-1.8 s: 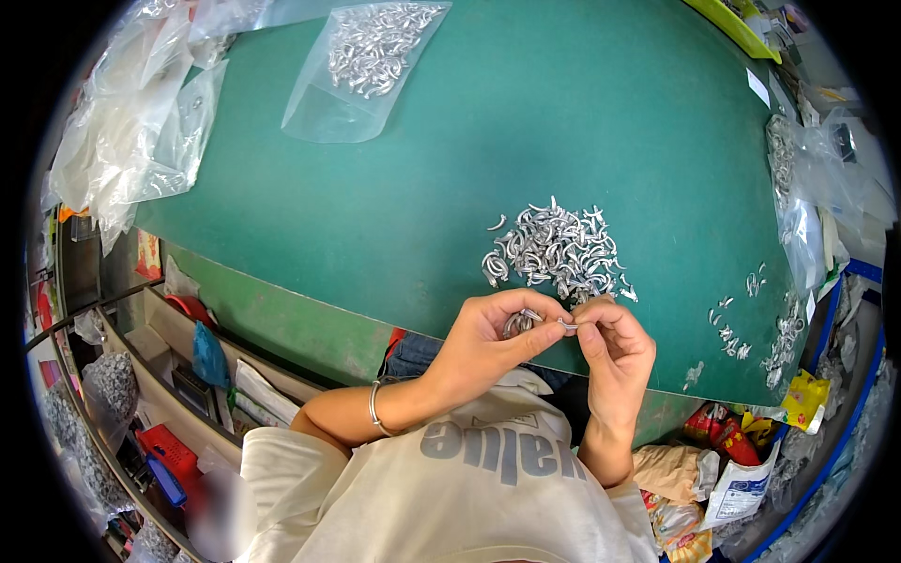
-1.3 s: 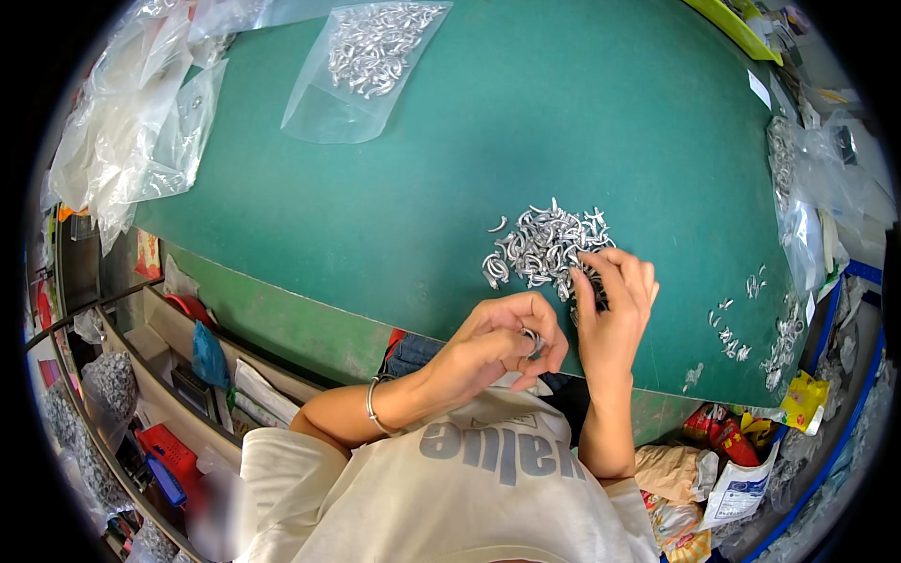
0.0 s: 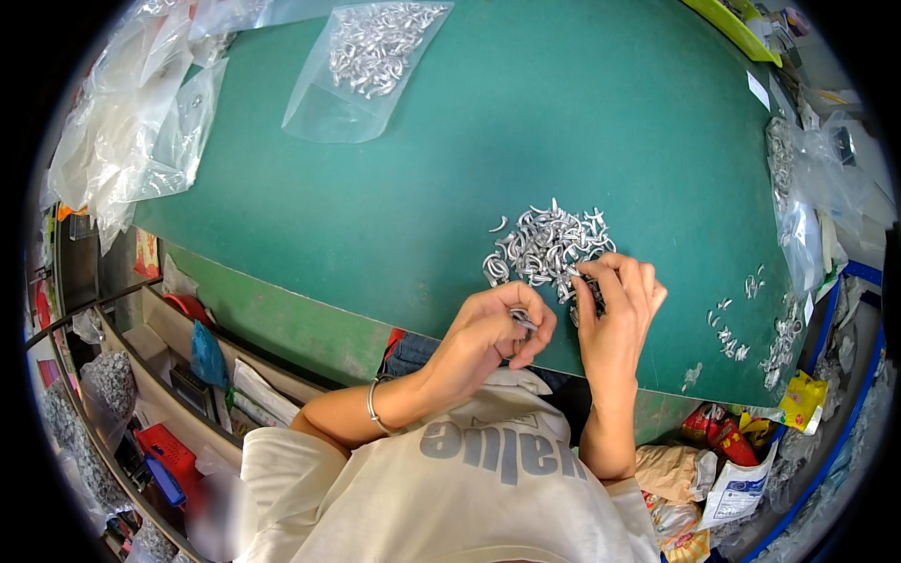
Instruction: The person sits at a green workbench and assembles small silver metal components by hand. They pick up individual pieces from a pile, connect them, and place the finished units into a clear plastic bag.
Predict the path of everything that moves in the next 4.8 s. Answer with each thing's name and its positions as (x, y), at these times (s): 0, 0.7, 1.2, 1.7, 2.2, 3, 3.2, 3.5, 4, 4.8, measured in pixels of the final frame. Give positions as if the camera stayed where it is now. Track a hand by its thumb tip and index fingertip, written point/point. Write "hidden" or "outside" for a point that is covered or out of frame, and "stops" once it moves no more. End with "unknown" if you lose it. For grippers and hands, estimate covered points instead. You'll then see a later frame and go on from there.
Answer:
handful of curved silver pieces: (518, 318) (516, 324) (521, 328) (513, 323) (502, 313) (486, 298) (490, 302) (516, 313) (515, 313) (509, 317)
small curved silver piece: (574, 272) (568, 331) (569, 336) (573, 332) hidden hidden hidden hidden hidden hidden
small curved silver piece: hidden hidden hidden hidden hidden hidden (597, 281) (575, 313) (569, 326) hidden
left hand: (528, 312)/(535, 326) (554, 333)/(562, 318) (553, 340)/(562, 329) (549, 335)/(556, 312) (489, 270)/(515, 264) (511, 297)/(527, 285) (520, 302)/(536, 291) (557, 325)/(569, 295) (553, 325)/(559, 318) (540, 312)/(557, 319)
right hand: (583, 281)/(589, 268) (576, 332)/(582, 327) (571, 342)/(583, 332) (575, 335)/(586, 327) outside (579, 286)/(584, 271) (600, 288)/(603, 280) (580, 318)/(583, 302) (571, 333)/(573, 316) (597, 261)/(601, 255)

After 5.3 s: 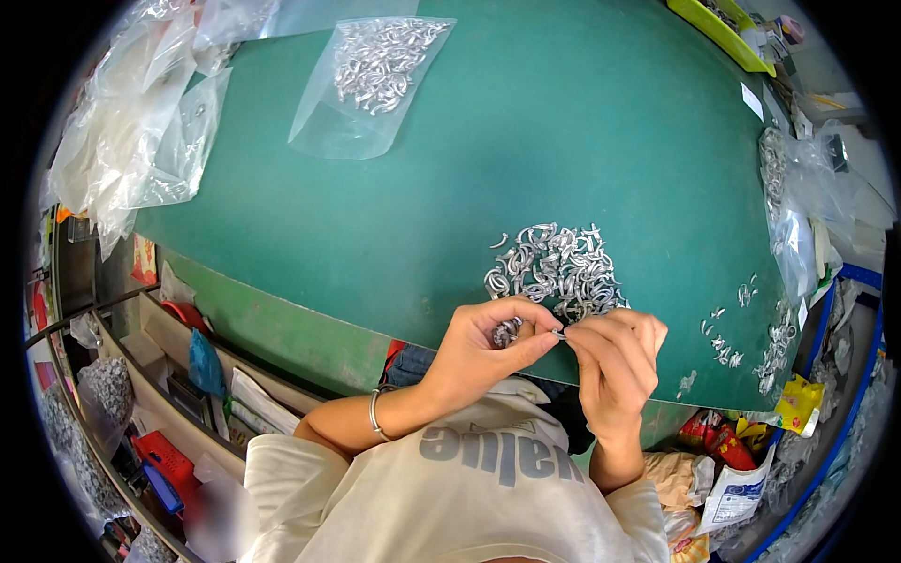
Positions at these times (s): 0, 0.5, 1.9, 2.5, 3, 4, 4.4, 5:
handful of curved silver pieces: (505, 332) (517, 355) (512, 327) (496, 312) (492, 331) (497, 340) (497, 342) (488, 321)
small curved silver piece: (560, 335) (533, 350) hidden hidden hidden hidden hidden hidden
small curved silver piece: hidden hidden hidden (561, 294) (562, 325) (568, 341) (568, 347) hidden
left hand: (549, 341)/(553, 332) (531, 330)/(529, 344) (531, 320)/(531, 322) (544, 319)/(545, 292) (547, 338)/(554, 317) (558, 357)/(560, 335) (555, 363)/(559, 339) (512, 322)/(518, 332)
right hand: (573, 342)/(576, 332) (589, 274)/(593, 261) (578, 250)/(579, 237) (568, 299)/(574, 290) (566, 329)/(575, 317) (568, 346)/(578, 338) (569, 348)/(572, 345) (583, 272)/(583, 260)

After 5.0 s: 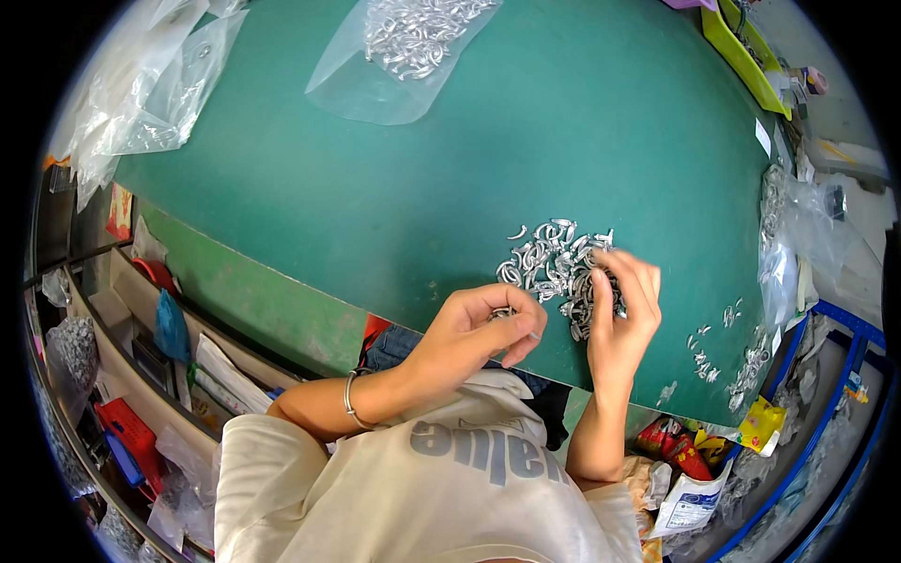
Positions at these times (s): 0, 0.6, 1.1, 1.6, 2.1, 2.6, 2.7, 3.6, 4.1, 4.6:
handful of curved silver pieces: (501, 314) (479, 315) (509, 322) (515, 317) (526, 314) (519, 321) (519, 319) (522, 324) hidden hidden
small curved silver piece: hidden hidden (563, 323) (568, 322) (574, 335) (581, 328) (584, 330) hidden hidden hidden
left hand: (527, 318)/(530, 328) (514, 322)/(522, 309) (553, 333)/(561, 315) (551, 319)/(562, 313) (546, 325)/(559, 321) (563, 332)/(562, 322) (563, 330)/(565, 315) (552, 333)/(546, 334) (537, 305)/(543, 328) (532, 307)/(550, 327)
right hand: (592, 275)/(595, 263) (594, 292)/(598, 284) (568, 327)/(573, 317) (579, 330)/(589, 315) (572, 338)/(581, 320) (575, 333)/(579, 314) (576, 333)/(582, 319) (567, 339)/(577, 329) (572, 274)/(579, 263) (573, 269)/(578, 261)

